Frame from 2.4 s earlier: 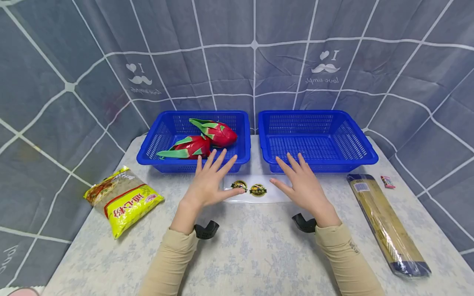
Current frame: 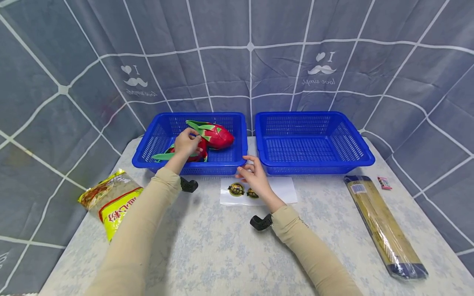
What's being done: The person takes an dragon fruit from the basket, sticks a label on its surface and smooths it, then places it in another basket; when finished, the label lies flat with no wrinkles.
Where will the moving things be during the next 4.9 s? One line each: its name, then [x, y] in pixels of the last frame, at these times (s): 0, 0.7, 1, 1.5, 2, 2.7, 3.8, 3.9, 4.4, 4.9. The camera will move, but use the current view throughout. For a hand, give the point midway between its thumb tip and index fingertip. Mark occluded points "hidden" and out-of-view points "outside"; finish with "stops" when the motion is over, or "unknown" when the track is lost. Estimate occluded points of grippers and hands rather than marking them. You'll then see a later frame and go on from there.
red dragon fruit with green leaves: [193, 150] [192, 146] [192, 135] [219, 145] [248, 202] [248, 216] stops
left hand: [197, 136] [185, 133] [182, 121] [207, 127] [245, 191] [238, 195] [243, 215] [242, 213] [237, 207] [227, 193]
right hand: [238, 163] [238, 163] [239, 166] [256, 153] [256, 182] [258, 202] [266, 210] [266, 209] [267, 202] [266, 188]

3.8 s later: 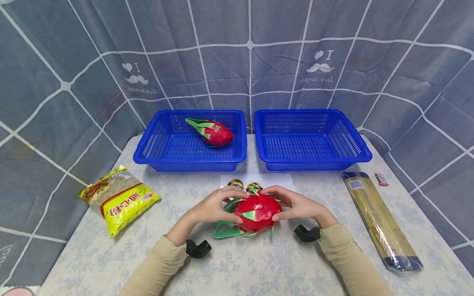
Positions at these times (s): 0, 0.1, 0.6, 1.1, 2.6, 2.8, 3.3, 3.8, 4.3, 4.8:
round black and gold label: [254, 188] [254, 188] [254, 188] [254, 188] [267, 182] [268, 187] [259, 207] stops
left hand: [243, 210] [242, 208] [237, 203] [227, 189] [230, 187] [238, 191] [248, 204] [250, 207] [253, 209] [250, 204]
right hand: [265, 206] [265, 204] [266, 198] [265, 184] [268, 179] [268, 183] [256, 201] [258, 199] [257, 209] [259, 204]

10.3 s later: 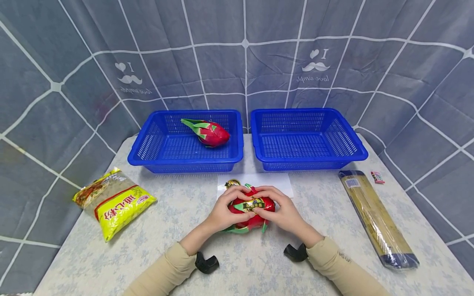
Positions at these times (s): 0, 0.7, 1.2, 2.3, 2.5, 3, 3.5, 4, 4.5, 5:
red dragon fruit with green leaves: [247, 210] [248, 211] [248, 210] [248, 210] [248, 211] [248, 211] [253, 213] [275, 213] [313, 149] [300, 138]
round black and gold label: [254, 204] [253, 205] [254, 205] [253, 204] [254, 204] [255, 203] [259, 208] [286, 205] [332, 148] [306, 134]
left hand: [249, 209] [244, 204] [247, 207] [244, 204] [245, 206] [248, 208] [252, 211] [249, 200] [256, 175] [267, 160]
right hand: [252, 205] [254, 207] [251, 206] [259, 208] [256, 206] [250, 204] [258, 208] [286, 205] [330, 146] [308, 132]

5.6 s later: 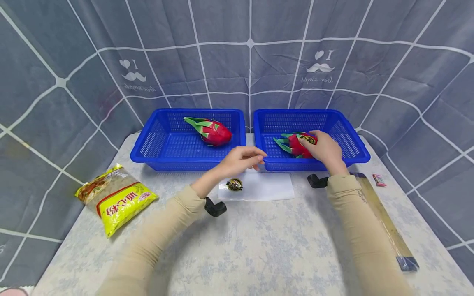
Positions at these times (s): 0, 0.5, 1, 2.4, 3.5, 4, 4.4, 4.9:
red dragon fruit with green leaves: [213, 133] [213, 133] [213, 133] [215, 133] [212, 140] [242, 146] [252, 189] [252, 203]
left hand: [261, 157] [218, 109] [210, 112] [214, 125] [204, 125] [234, 131] [247, 187] [247, 212]
right hand: [304, 137] [270, 141] [241, 156] [234, 160] [236, 160] [253, 143] [260, 185] [261, 205]

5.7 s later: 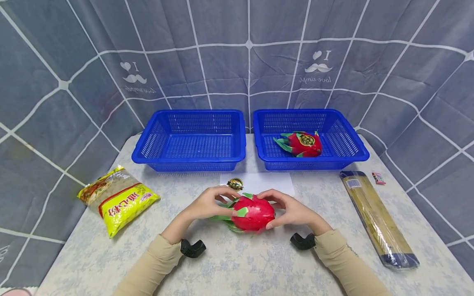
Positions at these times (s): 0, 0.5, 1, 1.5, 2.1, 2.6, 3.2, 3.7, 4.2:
round black and gold label: [235, 184] [235, 184] [235, 184] [235, 184] [235, 184] [250, 181] [254, 214] stops
left hand: [236, 206] [223, 194] [222, 194] [222, 194] [222, 194] [228, 191] [247, 211] stops
right hand: [260, 212] [264, 205] [253, 183] [240, 179] [237, 181] [253, 180] [257, 207] [254, 212] [250, 214]

